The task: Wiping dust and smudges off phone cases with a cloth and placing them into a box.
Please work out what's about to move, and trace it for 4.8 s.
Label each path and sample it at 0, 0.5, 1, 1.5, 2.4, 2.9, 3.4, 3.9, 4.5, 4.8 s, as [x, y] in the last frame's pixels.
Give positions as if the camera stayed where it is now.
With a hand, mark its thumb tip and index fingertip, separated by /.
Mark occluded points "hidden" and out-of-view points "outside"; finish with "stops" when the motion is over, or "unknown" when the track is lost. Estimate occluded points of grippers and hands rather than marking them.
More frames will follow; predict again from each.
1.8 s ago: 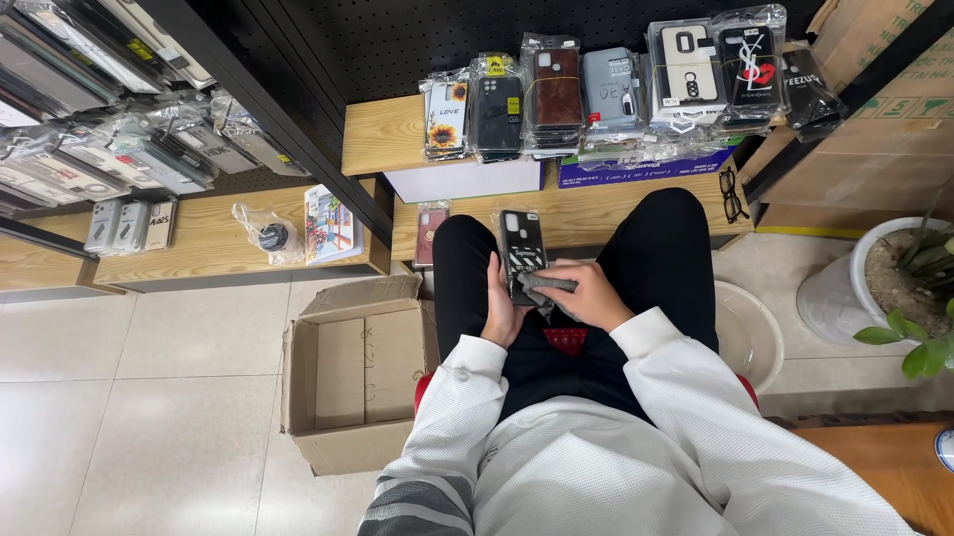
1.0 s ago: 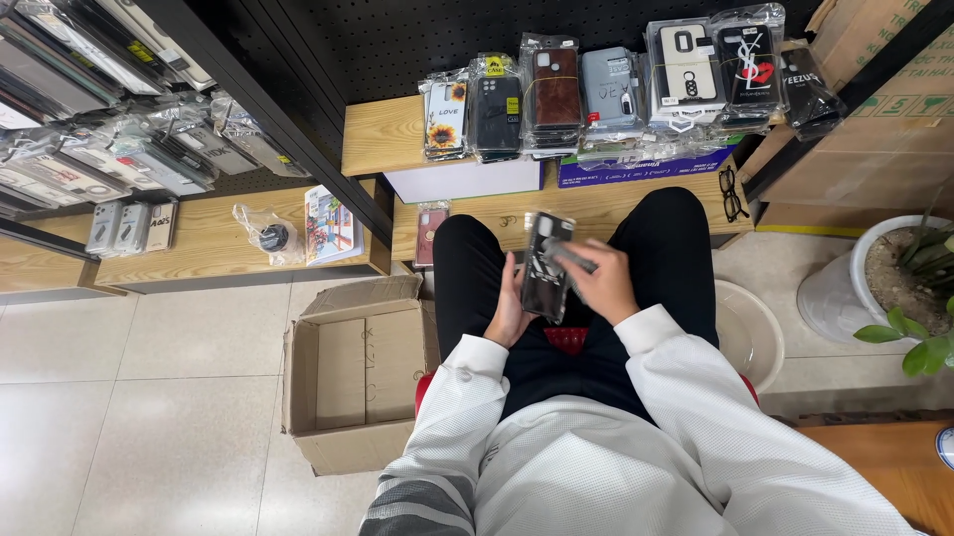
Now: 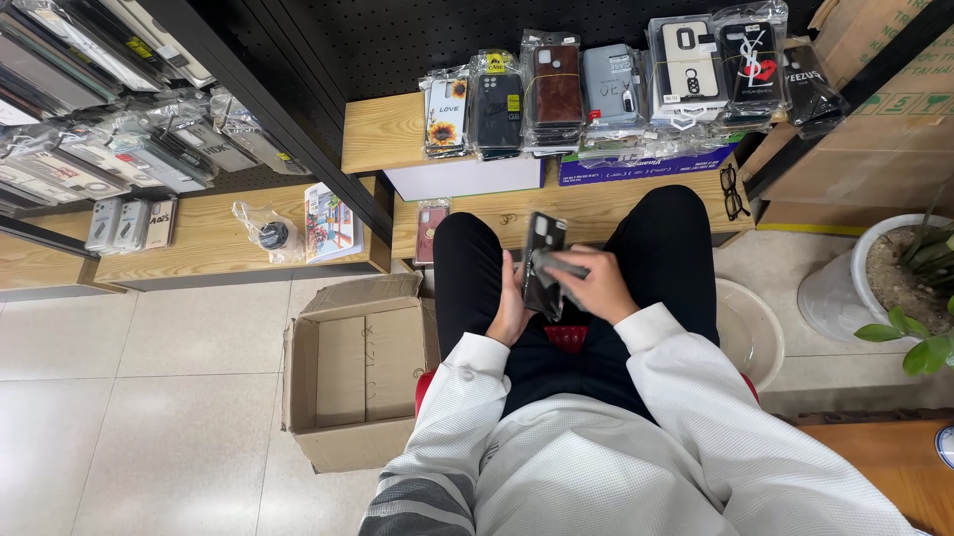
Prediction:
black patterned phone case in plastic sleeve: [544, 265] [552, 268] [559, 279] [524, 254] [550, 263] [534, 254] [565, 275] [564, 278] [555, 275] [532, 260]
gray cleaning cloth: [555, 266] [571, 255] [586, 244] [540, 287] [589, 243] [565, 255] [587, 244] [588, 246] [572, 254] [537, 291]
left hand: [506, 245]/[535, 247] [514, 253]/[556, 255] [535, 253]/[570, 263] [486, 244]/[514, 239] [531, 258]/[544, 259] [517, 243]/[515, 241] [582, 265]/[571, 244] [578, 265]/[574, 254] [528, 251]/[568, 251] [491, 250]/[529, 244]
right hand: [547, 264]/[541, 251] [560, 252]/[559, 239] [577, 239]/[575, 229] [531, 285]/[522, 273] [576, 233]/[576, 227] [554, 252]/[554, 243] [574, 235]/[576, 228] [576, 235]/[574, 229] [559, 250]/[558, 241] [528, 294]/[519, 281]

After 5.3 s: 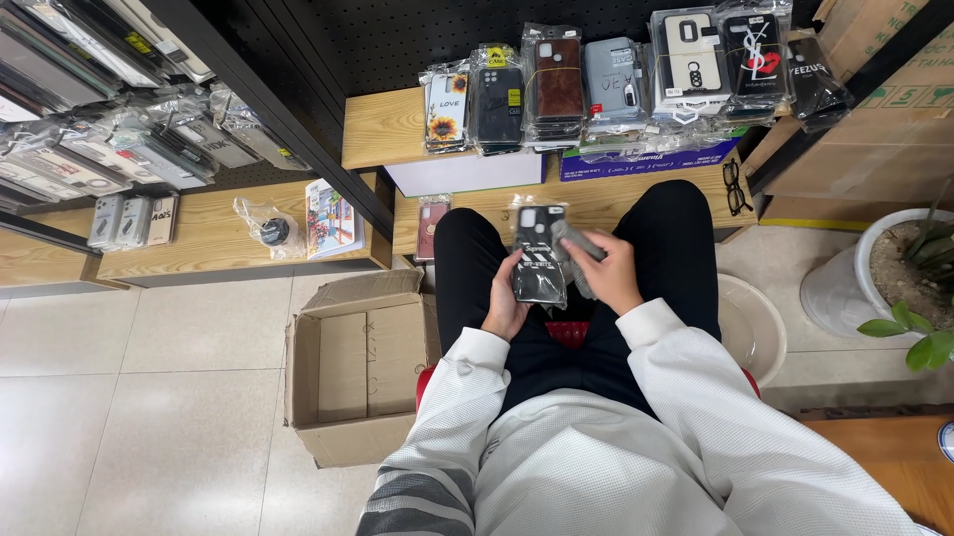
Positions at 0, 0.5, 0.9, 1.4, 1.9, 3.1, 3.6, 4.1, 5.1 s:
black patterned phone case in plastic sleeve: [540, 255] [529, 251] [534, 253] [553, 259] [567, 267] [535, 251] [542, 252] [551, 260] [545, 253]
gray cleaning cloth: [574, 246] [565, 254] [571, 251] [593, 240] [593, 239] [552, 268] [547, 274] [565, 257] [551, 266]
left hand: [521, 250]/[536, 253] [511, 249]/[528, 253] [516, 247]/[535, 252] [541, 250]/[550, 241] [570, 264]/[567, 245] [500, 245]/[525, 236] [524, 248]/[532, 241] [540, 256]/[558, 249] [535, 256]/[541, 245]
right hand: [563, 244]/[563, 236] [557, 254]/[554, 247] [556, 250]/[558, 242] [577, 232]/[579, 224] [577, 228]/[579, 223] [544, 266]/[537, 252] [538, 269]/[529, 255] [551, 252]/[551, 241] [543, 266]/[539, 252]

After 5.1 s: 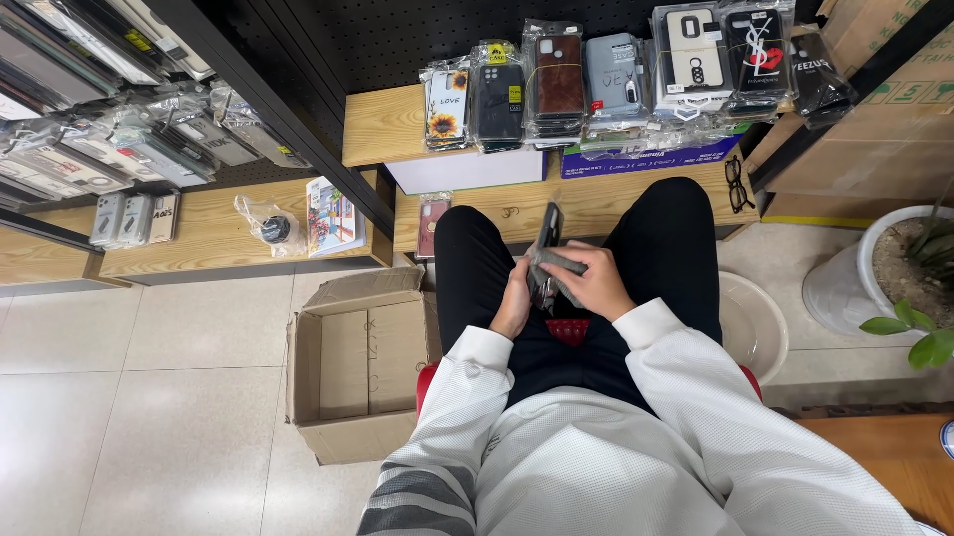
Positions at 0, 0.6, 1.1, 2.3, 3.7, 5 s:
black patterned phone case in plastic sleeve: [546, 250] [536, 245] [527, 238] [565, 254] [552, 252] [555, 254]
gray cleaning cloth: [552, 264] [552, 264] [565, 257] [602, 233] [560, 253] [563, 253]
left hand: [535, 254]/[542, 243] [526, 251]/[532, 226] [520, 244]/[507, 236] [556, 252]/[559, 237] [510, 243]/[544, 241] [513, 246]/[548, 245]
right hand: [544, 264]/[539, 249] [543, 263]/[537, 249] [550, 255]/[547, 243] [593, 224]/[595, 216] [549, 252]/[544, 239] [553, 253]/[548, 240]

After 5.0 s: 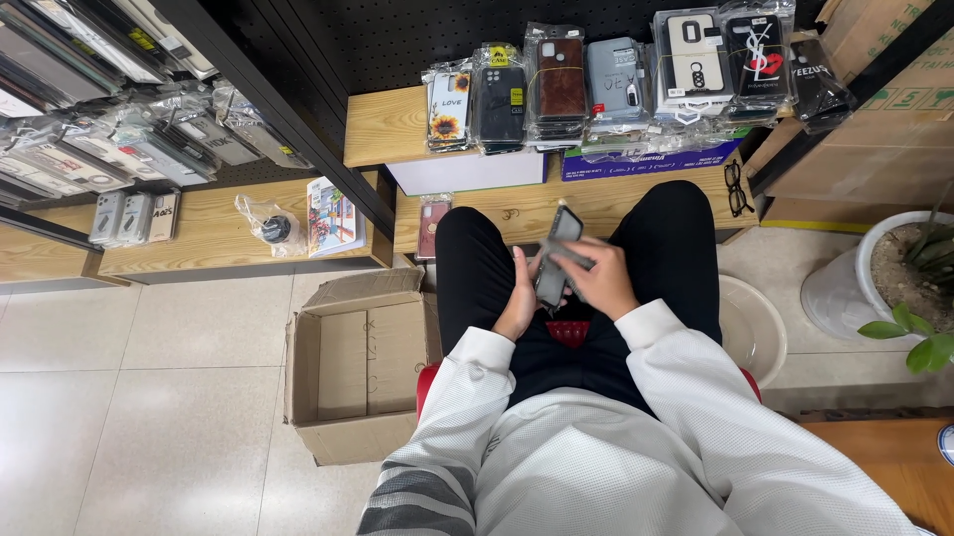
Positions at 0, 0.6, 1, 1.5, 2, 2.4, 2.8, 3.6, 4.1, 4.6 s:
black patterned phone case in plastic sleeve: [556, 256] [547, 251] [558, 266] [565, 264] [548, 249] [556, 254] [557, 255] [566, 265] [525, 242] [559, 257]
gray cleaning cloth: [565, 255] [549, 273] [582, 245] [586, 239] [548, 273] [565, 254] [567, 252] [590, 239] [556, 266] [592, 238]
left hand: [515, 248]/[549, 247] [509, 243]/[541, 235] [526, 250]/[559, 240] [529, 246]/[565, 242] [510, 239]/[535, 234] [530, 243]/[555, 235] [533, 240]/[551, 238] [576, 255]/[577, 243] [514, 240]/[510, 225] [538, 248]/[556, 244]
right hand: [554, 255]/[550, 242] [541, 270]/[534, 255] [570, 239]/[568, 229] [571, 239]/[571, 226] [543, 269]/[537, 255] [554, 255]/[550, 243] [558, 252]/[552, 239] [580, 232]/[580, 223] [549, 267]/[543, 255] [581, 231]/[582, 221]

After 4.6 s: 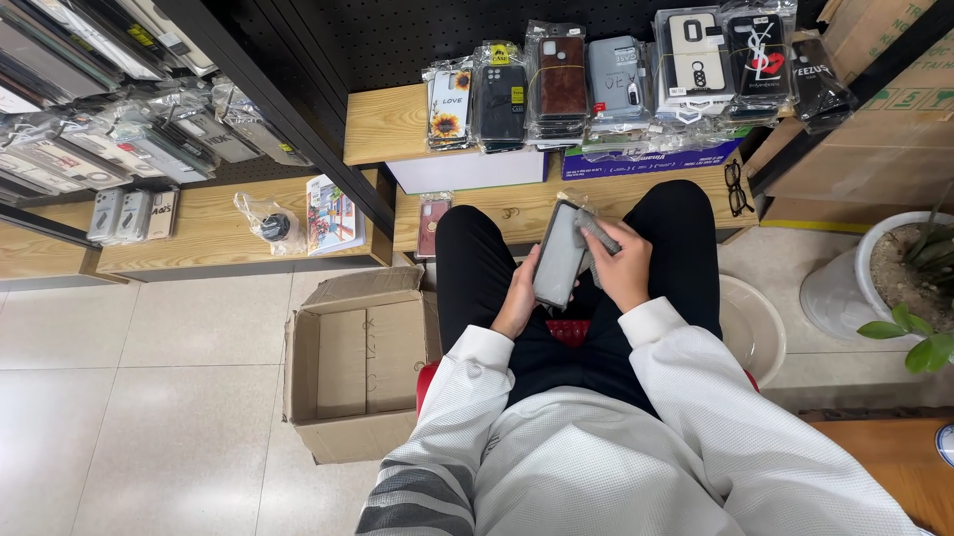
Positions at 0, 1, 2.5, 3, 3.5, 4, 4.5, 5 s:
black patterned phone case in plastic sleeve: [560, 255] [545, 246] [551, 245] [557, 254] [572, 267] [535, 241] [556, 250] [554, 249]
gray cleaning cloth: [593, 235] [548, 274] [551, 272] [565, 257] [594, 233] [568, 253] [595, 234] [590, 242]
left hand: [539, 245]/[557, 242] [503, 237]/[531, 231] [512, 236]/[540, 229] [525, 242]/[546, 242] [575, 255]/[580, 246] [528, 246]/[521, 232] [545, 251]/[546, 233] [543, 249]/[541, 231]
right hand: [583, 229]/[584, 219] [543, 273]/[534, 259] [544, 268]/[533, 254] [551, 257]/[548, 241] [581, 229]/[583, 220] [554, 251]/[555, 242] [581, 225]/[582, 217] [575, 232]/[577, 224]

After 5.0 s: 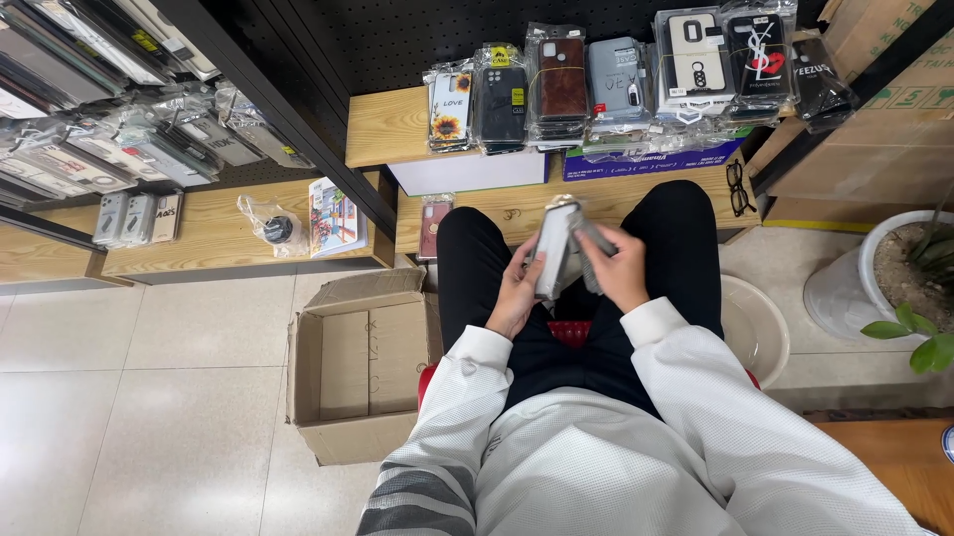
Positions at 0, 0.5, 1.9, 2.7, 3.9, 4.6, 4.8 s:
black patterned phone case in plastic sleeve: [553, 250] [537, 241] [561, 268] [535, 247] [539, 250] [559, 262] [541, 253]
gray cleaning cloth: [589, 243] [563, 261] [585, 242] [558, 259] [572, 244] [601, 234] [571, 244]
left hand: [542, 250]/[541, 233] [528, 250]/[526, 236] [548, 260]/[562, 241] [516, 253]/[524, 230] [516, 251]/[540, 244] [539, 261]/[557, 237] [519, 256]/[532, 231]
right hand: [574, 234]/[576, 226] [550, 262]/[546, 248] [572, 235]/[573, 226] [549, 258]/[543, 242] [566, 243]/[565, 232] [591, 226]/[593, 217] [561, 246]/[561, 234]

